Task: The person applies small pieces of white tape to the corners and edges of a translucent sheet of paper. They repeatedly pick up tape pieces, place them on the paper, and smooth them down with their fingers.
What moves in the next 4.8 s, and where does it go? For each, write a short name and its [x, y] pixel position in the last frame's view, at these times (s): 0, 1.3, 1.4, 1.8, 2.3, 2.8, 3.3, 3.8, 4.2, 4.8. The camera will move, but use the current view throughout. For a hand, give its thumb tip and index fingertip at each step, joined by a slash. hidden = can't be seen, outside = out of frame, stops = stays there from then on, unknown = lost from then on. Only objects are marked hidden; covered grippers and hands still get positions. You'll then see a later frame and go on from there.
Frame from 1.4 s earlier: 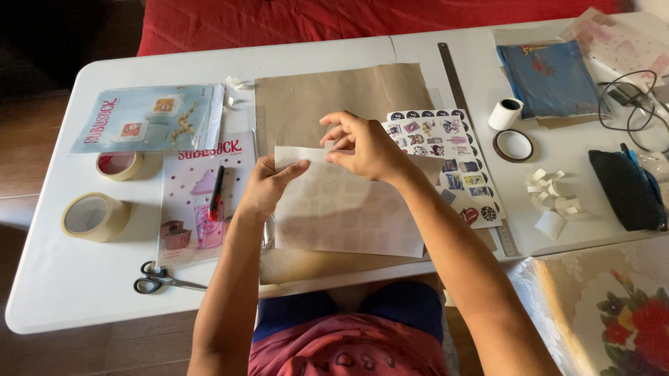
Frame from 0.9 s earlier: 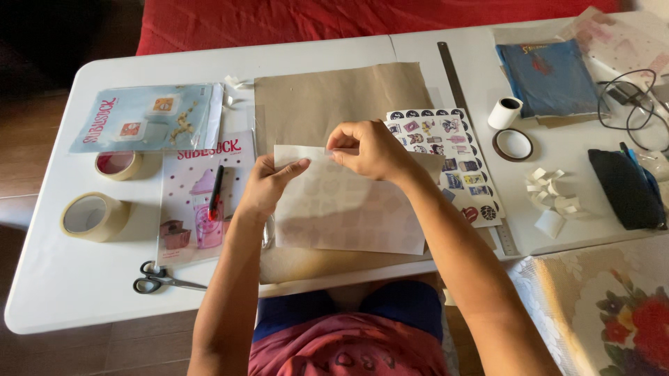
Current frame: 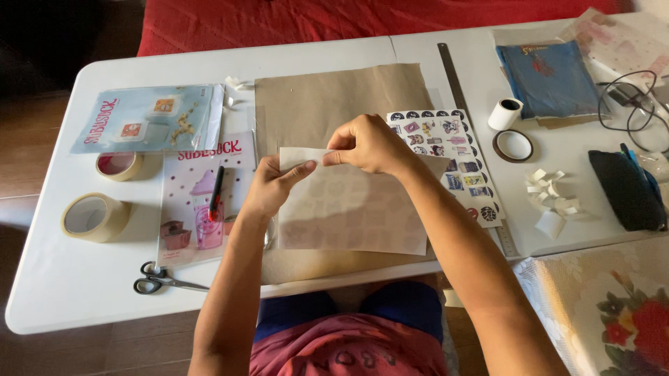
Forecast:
translucent white paper sheet: [358, 203] [346, 173] [345, 182] [346, 190] [344, 203] [335, 216] [330, 214] [330, 216] [335, 212] [335, 212]
small white tape piece: hidden hidden hidden hidden hidden hidden [549, 205] [537, 189] [529, 169] [411, 213]
left hand: [313, 166]/[313, 167] [292, 157]/[292, 153] [294, 156]/[294, 154] [301, 154]/[299, 163] [300, 161]/[295, 170] [292, 177]/[282, 181] [294, 175]/[281, 175] [280, 175]/[270, 173] [294, 169]/[289, 165] [396, 213]/[400, 222]
right hand: [325, 163]/[327, 157] [385, 134]/[389, 132] [385, 145]/[391, 143] [387, 154]/[394, 154] [390, 169]/[396, 165] [497, 188]/[503, 187] [542, 212]/[551, 198] [538, 198]/[539, 196] [535, 176]/[536, 171] [425, 217]/[414, 207]

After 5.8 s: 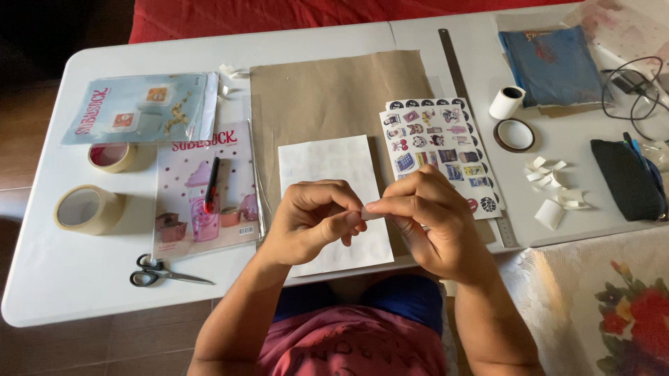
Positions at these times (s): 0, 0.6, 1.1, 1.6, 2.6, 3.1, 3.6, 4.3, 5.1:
translucent white paper sheet: [332, 201] [332, 201] [332, 201] [332, 201] [332, 201] [327, 204] [331, 191] [351, 198] [357, 190]
small white tape piece: [369, 213] [362, 211] [361, 204] [399, 185] [375, 172] [368, 162] [374, 156] [365, 86] [340, 99]
white tape backing strip: hidden hidden hidden [317, 168] [229, 92] stops
left hand: [357, 218]/[362, 224] [357, 218]/[357, 222] [361, 207]/[360, 214] [309, 171]/[311, 174] [281, 142]/[268, 137] [301, 165]/[281, 138] [301, 145]/[290, 137] [320, 148]/[328, 142] [325, 132]/[334, 135]
right hand: [384, 209]/[369, 209] [372, 208]/[360, 207] [361, 213]/[364, 204] [418, 175]/[411, 176] [382, 165]/[379, 164] [368, 158]/[363, 160] [378, 150]/[366, 150] [375, 74]/[370, 78] [347, 92]/[345, 100]

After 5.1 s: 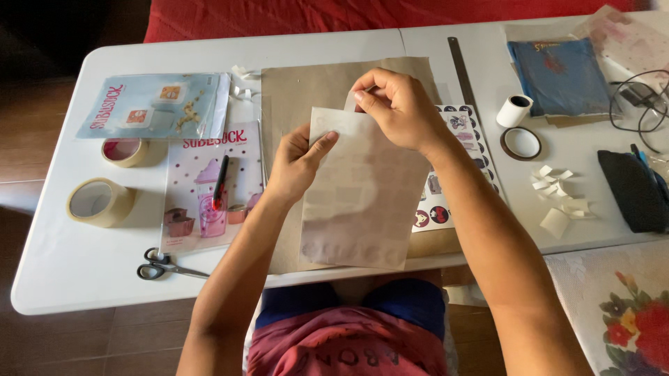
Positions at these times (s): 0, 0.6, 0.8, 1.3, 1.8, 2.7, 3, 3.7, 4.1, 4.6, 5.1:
translucent white paper sheet: [364, 190] [365, 190] [363, 190] [366, 192] [365, 194] [365, 192] [367, 197] [351, 178] [353, 172] [348, 159] [362, 160]
small white tape piece: [350, 101] [353, 109] [350, 112] [353, 121] [353, 119] [353, 117] hidden hidden hidden hidden hidden
left hand: [334, 133]/[343, 136] [339, 134]/[336, 147] [339, 135]/[336, 150] [339, 136]/[342, 147] [341, 140]/[339, 154] [338, 141]/[331, 163] [350, 149]/[337, 171] [302, 181]/[287, 190] [262, 179]/[264, 167] [239, 139]/[244, 135] [267, 140]/[271, 138]
right hand: [357, 94]/[355, 102] [359, 90]/[350, 103] [351, 107]/[346, 108] [348, 129]/[352, 127] [354, 117]/[359, 126] [357, 120]/[359, 128] [342, 124]/[341, 121] [399, 109]/[401, 97] [429, 93]/[423, 103] [452, 93]/[443, 101] [478, 97]/[469, 106]

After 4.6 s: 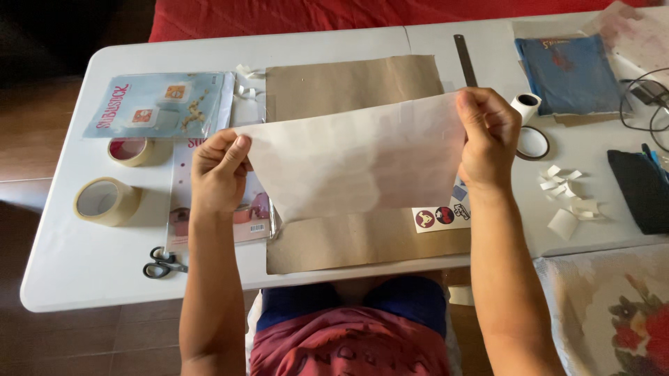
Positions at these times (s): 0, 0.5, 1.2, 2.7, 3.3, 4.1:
translucent white paper sheet: [353, 160] [368, 161] [376, 173] [335, 214] stops
small white tape piece: hidden hidden hidden [552, 184] [564, 164] [407, 212]
left hand: [244, 139]/[249, 135] [272, 141]/[276, 139] [286, 138]/[295, 148] [285, 170]/[278, 171] [329, 177]/[321, 161] [401, 214]/[402, 220]
right hand: [460, 94]/[450, 101] [486, 97]/[477, 107] [476, 116]/[473, 127] [548, 188]/[553, 176] [537, 156]/[538, 154] [409, 213]/[409, 210]

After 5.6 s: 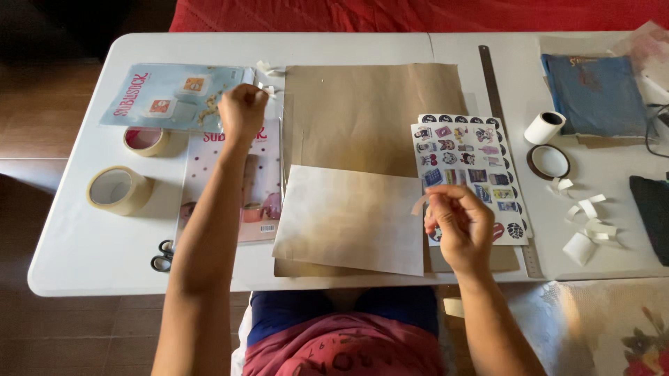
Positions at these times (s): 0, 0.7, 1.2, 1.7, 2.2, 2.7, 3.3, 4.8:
translucent white paper sheet: [351, 219] [351, 219] [347, 220] [346, 218] [346, 219] [345, 221] [344, 230] [362, 200]
small white tape piece: [419, 205] [378, 169] [363, 136] [360, 138] [351, 138] [349, 136] [349, 154] [319, 140]
left hand: [258, 96]/[263, 96] [296, 157]/[284, 155] [304, 189]/[284, 159] [305, 188]/[288, 164] [306, 191]/[289, 165] [306, 194]/[286, 166] [307, 192]/[288, 164] [303, 150]/[306, 155]
right hand: [433, 200]/[427, 194] [381, 182]/[376, 168] [350, 211]/[362, 140] [351, 211]/[359, 143] [347, 213]/[349, 144] [348, 210]/[346, 142] [352, 188]/[345, 150] [315, 134]/[316, 132]

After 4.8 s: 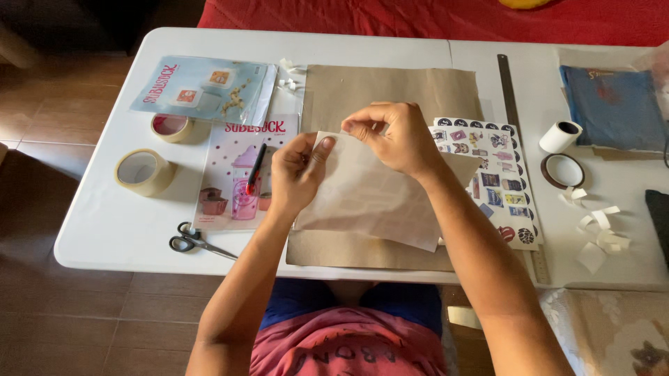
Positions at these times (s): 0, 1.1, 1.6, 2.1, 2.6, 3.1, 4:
translucent white paper sheet: [382, 192] [381, 192] [381, 194] [382, 193] [385, 195] [378, 196] [396, 151]
small white tape piece: [346, 131] [356, 134] [353, 142] [355, 147] [353, 146] [353, 146] hidden
left hand: [328, 141]/[330, 145] [348, 149]/[344, 148] [342, 149]/[339, 151] [341, 149]/[342, 155] [341, 144]/[344, 157] [342, 147]/[343, 156] [299, 156]/[315, 167]
right hand: [342, 124]/[343, 123] [354, 148]/[352, 128] [352, 145]/[352, 138] [363, 142]/[356, 144] [351, 152]/[354, 147] [351, 146]/[353, 155] [431, 74]/[432, 90]

